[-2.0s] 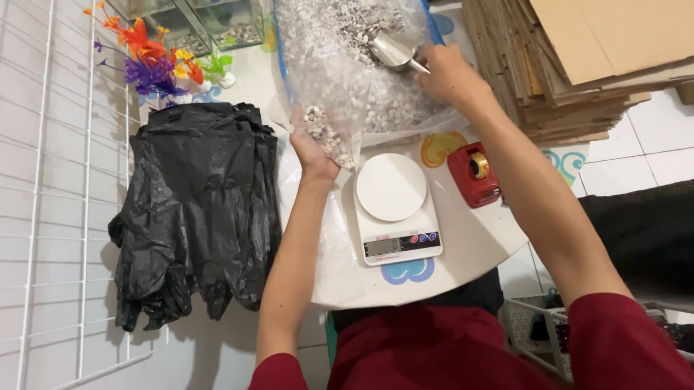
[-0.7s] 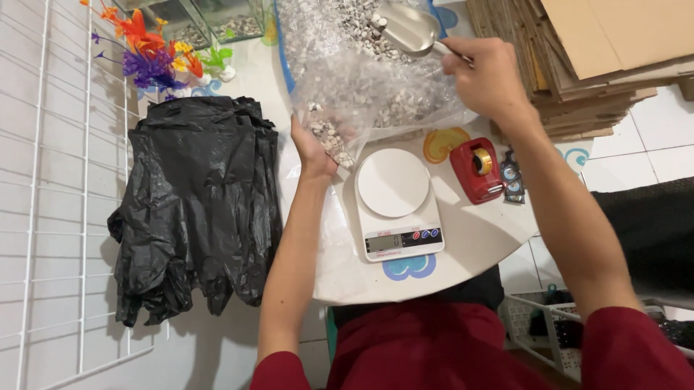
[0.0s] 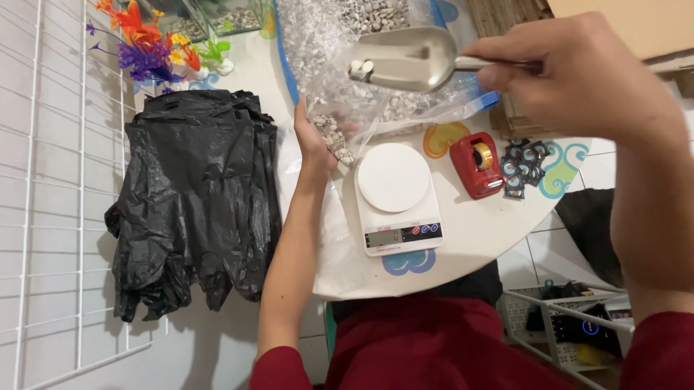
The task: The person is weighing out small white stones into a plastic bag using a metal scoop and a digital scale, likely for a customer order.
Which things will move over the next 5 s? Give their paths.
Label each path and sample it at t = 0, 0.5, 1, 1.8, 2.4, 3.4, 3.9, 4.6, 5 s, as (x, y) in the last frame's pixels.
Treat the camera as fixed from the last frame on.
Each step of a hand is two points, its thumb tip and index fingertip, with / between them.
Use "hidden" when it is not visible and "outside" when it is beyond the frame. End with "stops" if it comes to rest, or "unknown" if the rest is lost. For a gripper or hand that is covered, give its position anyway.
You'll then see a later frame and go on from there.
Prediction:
metal scoop: (414, 60) (381, 68) (401, 43) stops
small clear bag of stones: (338, 119) (333, 116) (318, 118) (335, 118) (404, 155) (394, 168) (394, 168) (393, 166) (367, 108)
left hand: (303, 98)/(336, 101) (302, 99)/(333, 104) (285, 99)/(304, 86) (286, 95)/(324, 79) (380, 160)/(374, 154) (318, 99)/(341, 112) (309, 100)/(333, 112) (308, 98)/(336, 111) (301, 94)/(337, 85)
right hand: (491, 71)/(469, 66) (449, 68)/(426, 50) (427, 60)/(421, 67) (347, 127)/(346, 117) (407, 141)/(412, 138) (483, 75)/(428, 65) (490, 67)/(429, 66) (399, 120)/(395, 106) (389, 41)/(377, 42)

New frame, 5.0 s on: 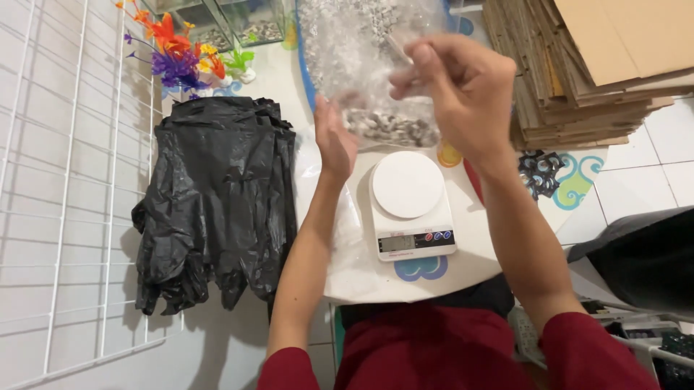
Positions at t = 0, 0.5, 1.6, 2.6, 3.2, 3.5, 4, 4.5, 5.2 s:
metal scoop: (422, 54) (422, 54) (463, 21) (430, 69) (360, 106) (363, 106) (371, 101) (377, 95) (384, 97)
small clear bag of stones: (386, 113) (355, 126) (353, 123) (355, 122) (356, 132) (358, 135) (364, 132) stops
left hand: (322, 99)/(357, 91) (313, 129)/(349, 113) (316, 103)/(348, 111) (318, 100)/(354, 117) (320, 103)/(343, 94) (322, 104)/(337, 98) (327, 102)/(349, 99) (329, 99)/(360, 97) (334, 96)/(345, 85)
right hand: (411, 48)/(399, 49) (376, 88)/(378, 91) (526, 45)/(520, 25) (525, 44)/(511, 33) (416, 90)/(417, 91) (419, 89)/(408, 91) (427, 88)/(409, 87) (429, 89)/(421, 86) (430, 94)/(427, 97)

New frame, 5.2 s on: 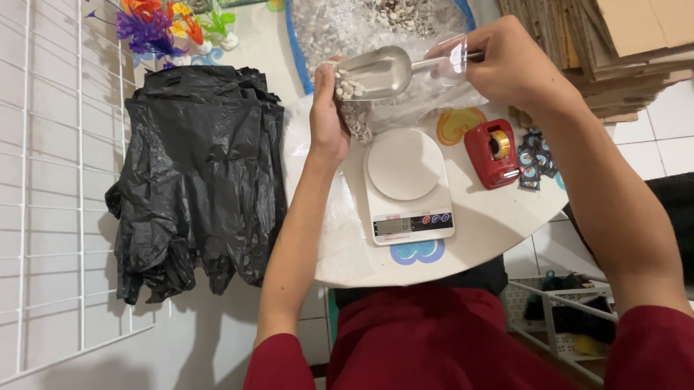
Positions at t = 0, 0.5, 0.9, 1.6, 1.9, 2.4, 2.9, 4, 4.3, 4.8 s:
metal scoop: (386, 73) (389, 67) (412, 13) (418, 1) (442, 46) stops
small clear bag of stones: (360, 104) (353, 100) (335, 97) (321, 99) (325, 97) (375, 89) (404, 145) (404, 151) stops
left hand: (325, 67)/(337, 54) (316, 70)/(325, 61) (300, 82)/(322, 82) (293, 86)/(305, 87) (282, 86)/(308, 84) (360, 86)/(345, 70) (382, 141)/(369, 143) (314, 71)/(338, 82) stops
right hand: (434, 66)/(430, 69) (446, 64)/(437, 53) (486, 16)/(475, 24) (454, 10)/(458, 21) (422, 47)/(440, 12) (413, 73)/(404, 71) (425, 125)/(419, 125) (486, 38)/(462, 57) stops

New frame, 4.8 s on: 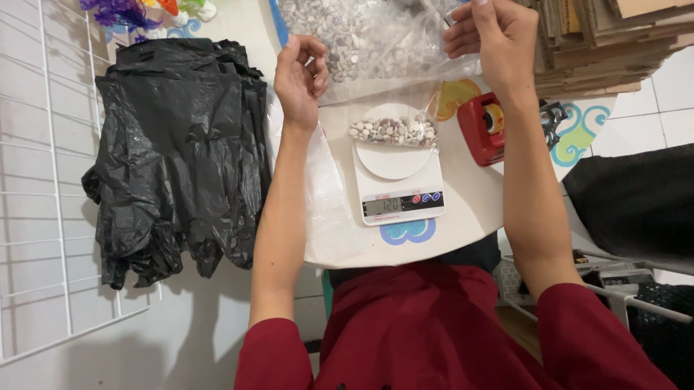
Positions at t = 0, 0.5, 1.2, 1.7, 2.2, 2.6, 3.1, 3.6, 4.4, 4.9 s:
small clear bag of stones: (393, 126) (393, 126) (400, 107) (391, 99) (391, 95) (389, 94) (392, 99) (404, 124) (397, 125) (397, 125)
left hand: (295, 40)/(321, 52) (310, 44)/(328, 59) (391, 84)/(395, 87) (369, 66)/(376, 68) (367, 62)/(375, 65) (365, 60)/(373, 62) (372, 65)/(379, 71) (405, 92)/(403, 97) (278, 47)/(329, 54) (291, 34)/(315, 46)
right hand: outside/(452, 22) (479, 28)/(463, 28) (452, 194)/(443, 190) (446, 205)/(439, 199) (447, 210)/(439, 198) (423, 217)/(442, 200) (436, 179)/(456, 159) (440, 92)/(449, 66) (533, 65)/(503, 68) (517, 62)/(495, 67)

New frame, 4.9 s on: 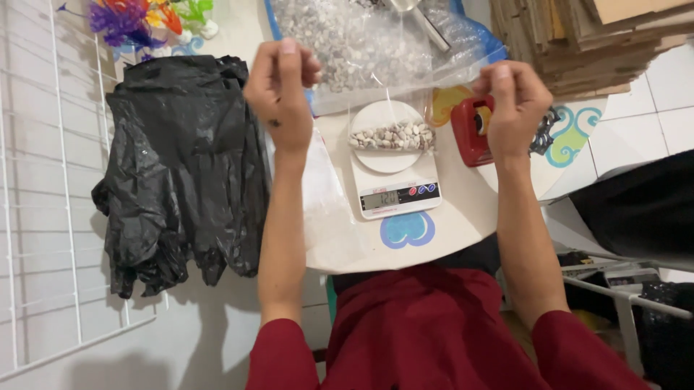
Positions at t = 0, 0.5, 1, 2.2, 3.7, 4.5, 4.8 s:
small clear bag of stones: (391, 130) (391, 129) (388, 118) (392, 122) (393, 122) (384, 122) (376, 118)
left hand: (287, 48)/(310, 59) (317, 87)/(293, 39) (367, 95)/(362, 86) (338, 83)/(354, 83) (357, 103)/(370, 108) (371, 109)/(382, 86) (333, 67)/(366, 70)
right hand: (503, 67)/(483, 73) (406, 89)/(407, 77) (436, 72)/(425, 67) (465, 76)/(430, 69) (432, 96)/(423, 89) (401, 107)/(396, 100) (429, 63)/(394, 96)

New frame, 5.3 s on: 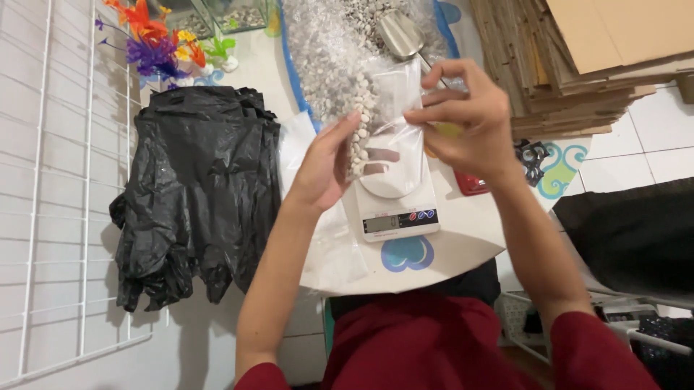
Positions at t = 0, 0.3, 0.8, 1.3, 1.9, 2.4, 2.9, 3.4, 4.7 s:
small clear bag of stones: (380, 125) (384, 129) (384, 130) (388, 142) (394, 146) (393, 139) (398, 141) (395, 154) (397, 160)
left hand: (360, 114)/(374, 119) (371, 112)/(378, 110) (369, 123)/(367, 112) (373, 139)/(371, 123) (383, 138)/(388, 131) (406, 152)/(390, 137) (414, 160)/(392, 133) (393, 187)/(363, 153) (396, 195)/(390, 158)
right hand: (413, 116)/(409, 114) (402, 120)/(414, 110) (408, 115)/(411, 103) (406, 112)/(403, 108) (406, 109)/(402, 99) (420, 107)/(412, 94) (418, 100)/(407, 108) (413, 118)/(410, 121) (423, 128)/(421, 121)

